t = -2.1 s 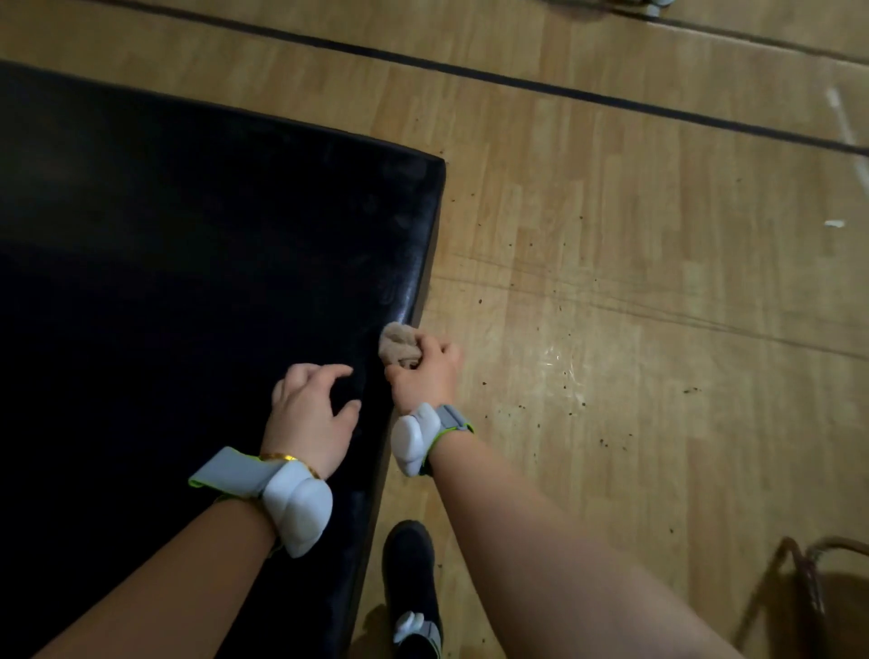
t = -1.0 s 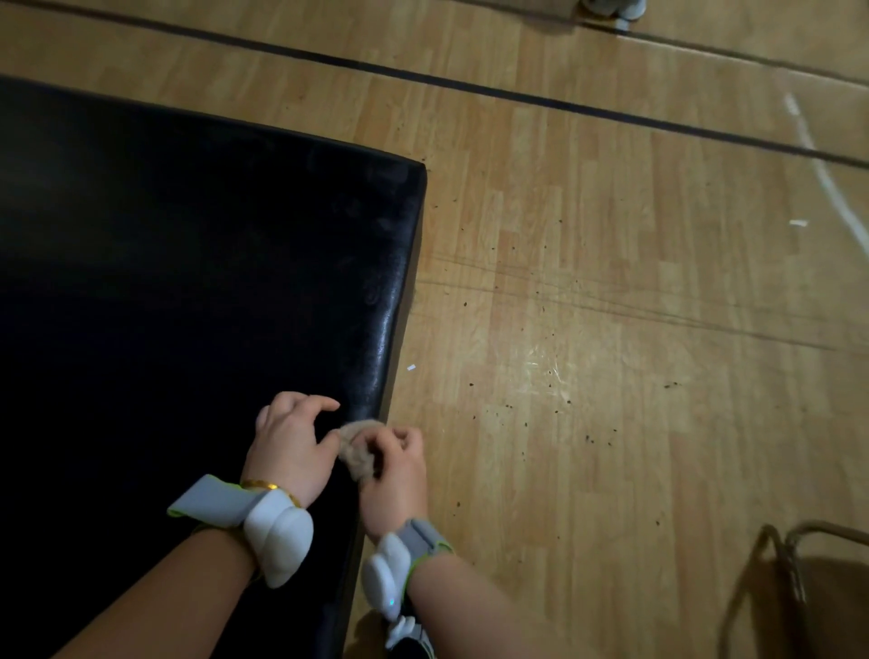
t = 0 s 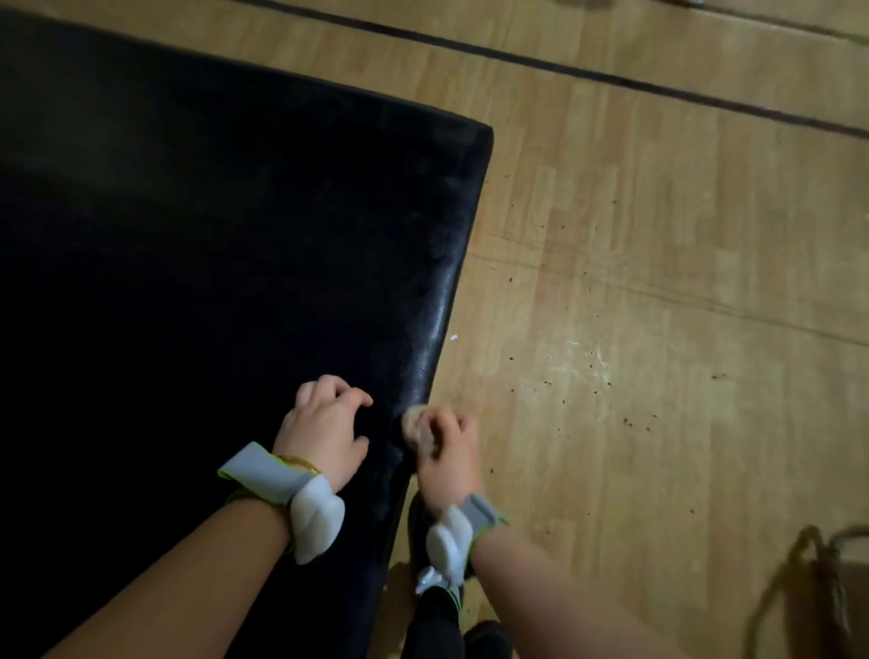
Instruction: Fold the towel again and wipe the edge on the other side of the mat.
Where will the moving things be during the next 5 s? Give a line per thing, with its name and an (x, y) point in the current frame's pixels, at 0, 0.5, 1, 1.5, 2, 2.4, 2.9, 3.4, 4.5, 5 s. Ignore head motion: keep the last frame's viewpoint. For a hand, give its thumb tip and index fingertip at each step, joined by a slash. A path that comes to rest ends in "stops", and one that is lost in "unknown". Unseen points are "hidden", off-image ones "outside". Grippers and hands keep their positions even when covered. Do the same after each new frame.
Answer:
small brown towel: (418, 428) (410, 463) (398, 495) (403, 431) (402, 481) (427, 435) (415, 464) (399, 503) (376, 620) outside
left hand: (371, 424)/(373, 384) (353, 474)/(355, 425) (331, 551)/(330, 495) (356, 524)/(359, 471) (349, 531)/(358, 479) (310, 567)/(322, 514) (290, 594)/(304, 538) (284, 619)/(302, 561) outside outside
right hand: (431, 441)/(420, 425) (426, 479)/(410, 466) (408, 527)/(398, 495) (429, 457)/(408, 431) (418, 505)/(404, 483) (430, 469)/(426, 428) (430, 495)/(417, 453) (413, 527)/(408, 488) outside/(378, 614) outside

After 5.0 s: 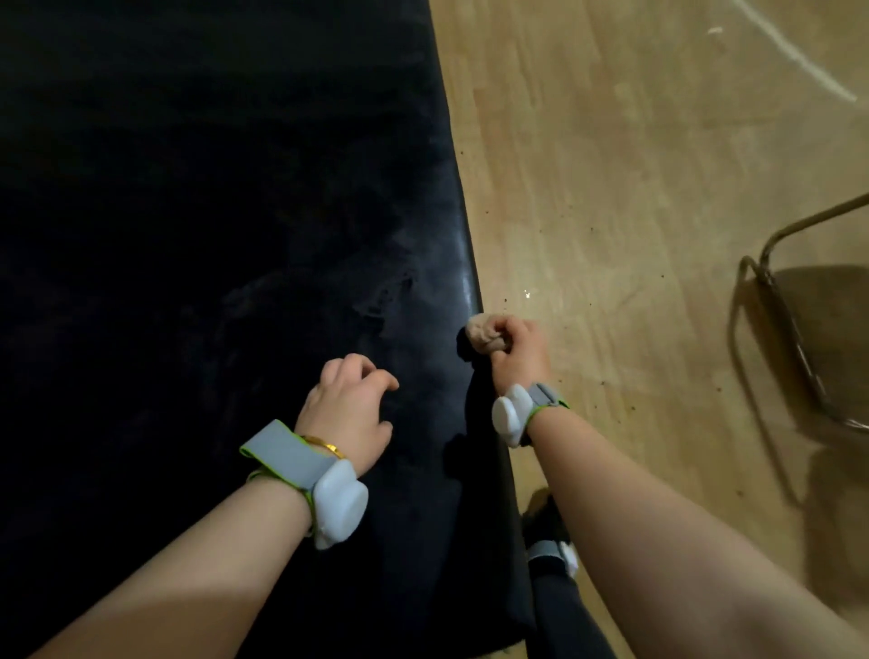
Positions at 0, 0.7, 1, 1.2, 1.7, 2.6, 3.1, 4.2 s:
small brown towel: (486, 334) (499, 398) (476, 325) (497, 397) (498, 400) (483, 370) (490, 400) (500, 444)
left hand: (392, 410)/(399, 369) (427, 441)/(429, 401) (440, 427)/(439, 389) (442, 436)/(442, 397) (452, 429)/(452, 389) (463, 431)/(462, 390) (474, 440)/(474, 400) (471, 462)/(476, 422)
right hand: (505, 356)/(485, 336) (516, 417)/(499, 394) (494, 343)/(481, 318) (514, 412)/(499, 390) (516, 416)/(499, 395) (502, 390)/(487, 367) (504, 416)/(494, 392) (521, 469)/(506, 444)

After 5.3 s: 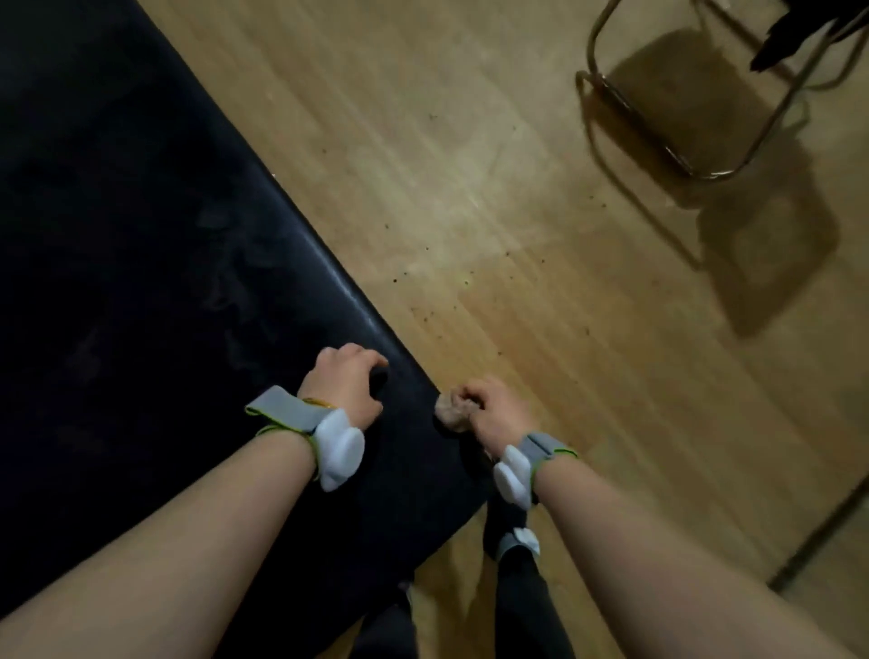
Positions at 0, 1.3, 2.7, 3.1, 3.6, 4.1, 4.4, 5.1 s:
small brown towel: (454, 410) (464, 436) (490, 491) (480, 496) (433, 549) (424, 554) (434, 552) (410, 571)
left hand: (377, 396)/(386, 353) (433, 443)/(448, 404) (387, 555)/(407, 503) (378, 553)/(401, 503) (336, 561)/(364, 517) (323, 569)/(356, 521) (332, 578)/(364, 530) (323, 592)/(359, 545)
right hand: (464, 405)/(454, 409) (497, 446)/(472, 426) (494, 515)/(479, 484) (491, 508)/(492, 488) (435, 569)/(430, 546) (427, 575)/(425, 564) (437, 572)/(438, 559) (408, 595)/(411, 581)

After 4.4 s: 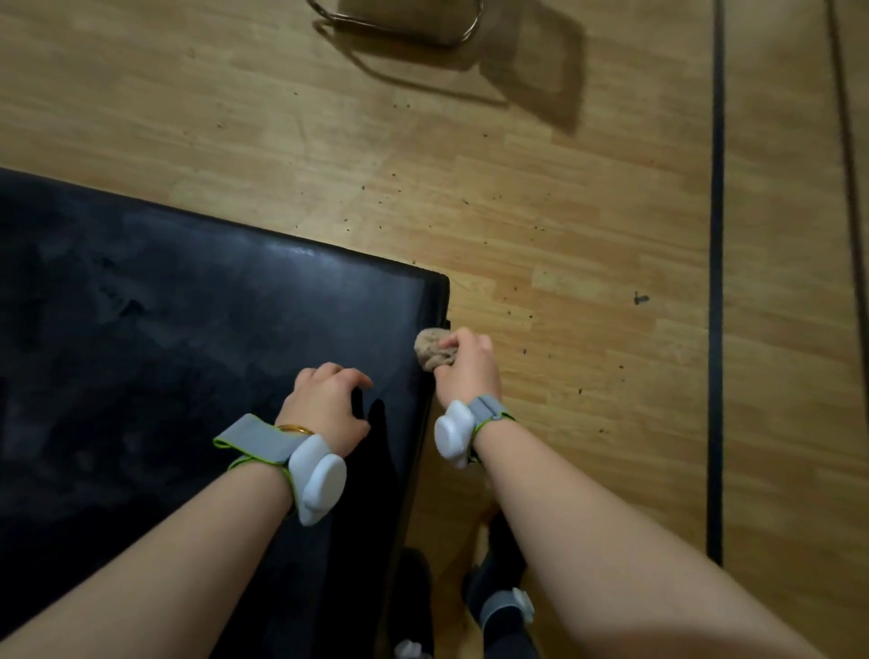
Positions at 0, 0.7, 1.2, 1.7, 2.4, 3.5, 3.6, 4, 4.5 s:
small brown towel: (433, 349) (425, 374) (425, 387) (429, 403) (406, 468) (426, 440) (415, 459) (403, 503) (376, 575)
left hand: (366, 414)/(368, 371) (368, 432)/(374, 387) (370, 438)/(376, 395) (368, 454)/(376, 410) (360, 468)/(369, 424) (370, 506)/(377, 455) (365, 515)/(373, 463) (355, 555)/(368, 492) (329, 622)/(340, 555)
right hand: (447, 364)/(439, 350) (438, 394)/(430, 378) (439, 410)/(425, 390) (443, 424)/(433, 400) (417, 487)/(413, 472) (434, 459)/(433, 437) (421, 484)/(415, 460) (423, 507)/(412, 486) (388, 593)/(375, 575)

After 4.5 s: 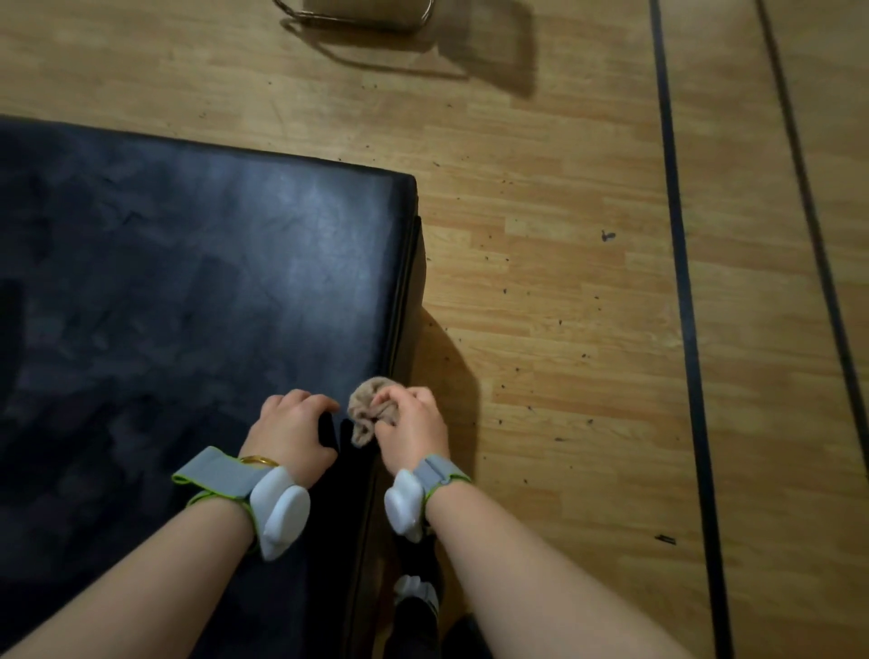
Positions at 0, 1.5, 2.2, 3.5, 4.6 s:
small brown towel: (371, 408) (353, 472) (358, 461) (339, 582) outside
left hand: (331, 439)/(338, 393) (306, 515)/(311, 462) (264, 538)/(274, 484) (276, 627)/(279, 558) outside
right hand: (383, 421)/(370, 408) (352, 481)/(365, 462) (357, 478)/(366, 450) (352, 597)/(348, 581) outside

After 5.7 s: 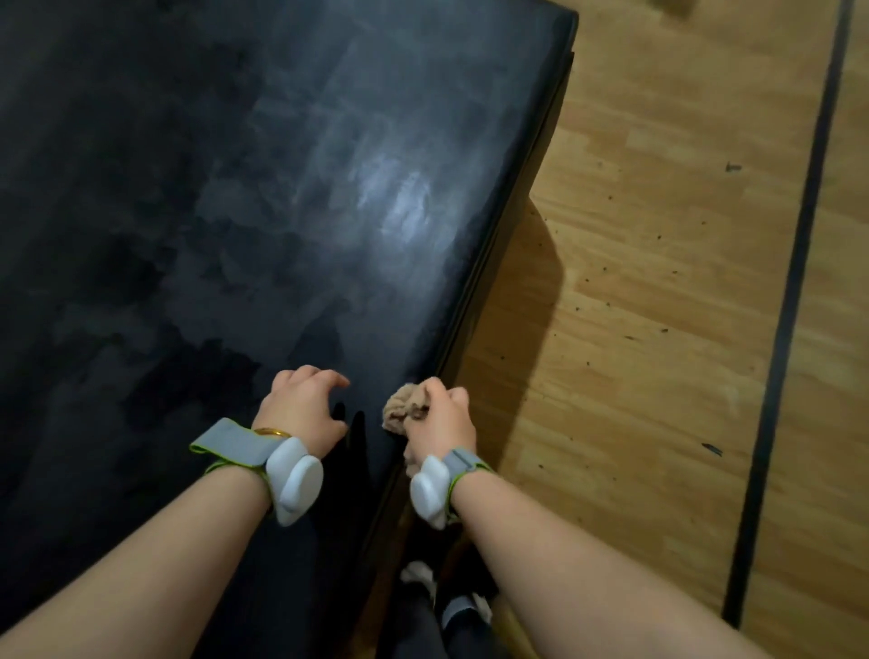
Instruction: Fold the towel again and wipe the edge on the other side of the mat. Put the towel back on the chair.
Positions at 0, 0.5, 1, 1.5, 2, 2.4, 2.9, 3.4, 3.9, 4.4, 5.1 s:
small brown towel: (403, 409) (396, 431) (387, 441) (369, 481) (352, 517) (345, 540) (320, 576) (313, 613) outside (123, 583) hidden
left hand: (343, 414)/(345, 369) (324, 428)/(331, 385) (317, 446)/(325, 400) (298, 485)/(310, 437) (294, 503)/(304, 452) (289, 517)/(300, 467) (258, 536)/(272, 483) (231, 562)/(247, 504) (213, 595)/(225, 534) (95, 526)/(120, 520) unknown
right hand: (415, 414)/(414, 403) (400, 432)/(403, 421) (392, 447)/(398, 435) (369, 485)/(378, 473) (358, 519)/(363, 504) (348, 552)/(352, 533) (325, 586)/(333, 573) (310, 630)/(317, 615) outside (142, 595)/(108, 583) unknown

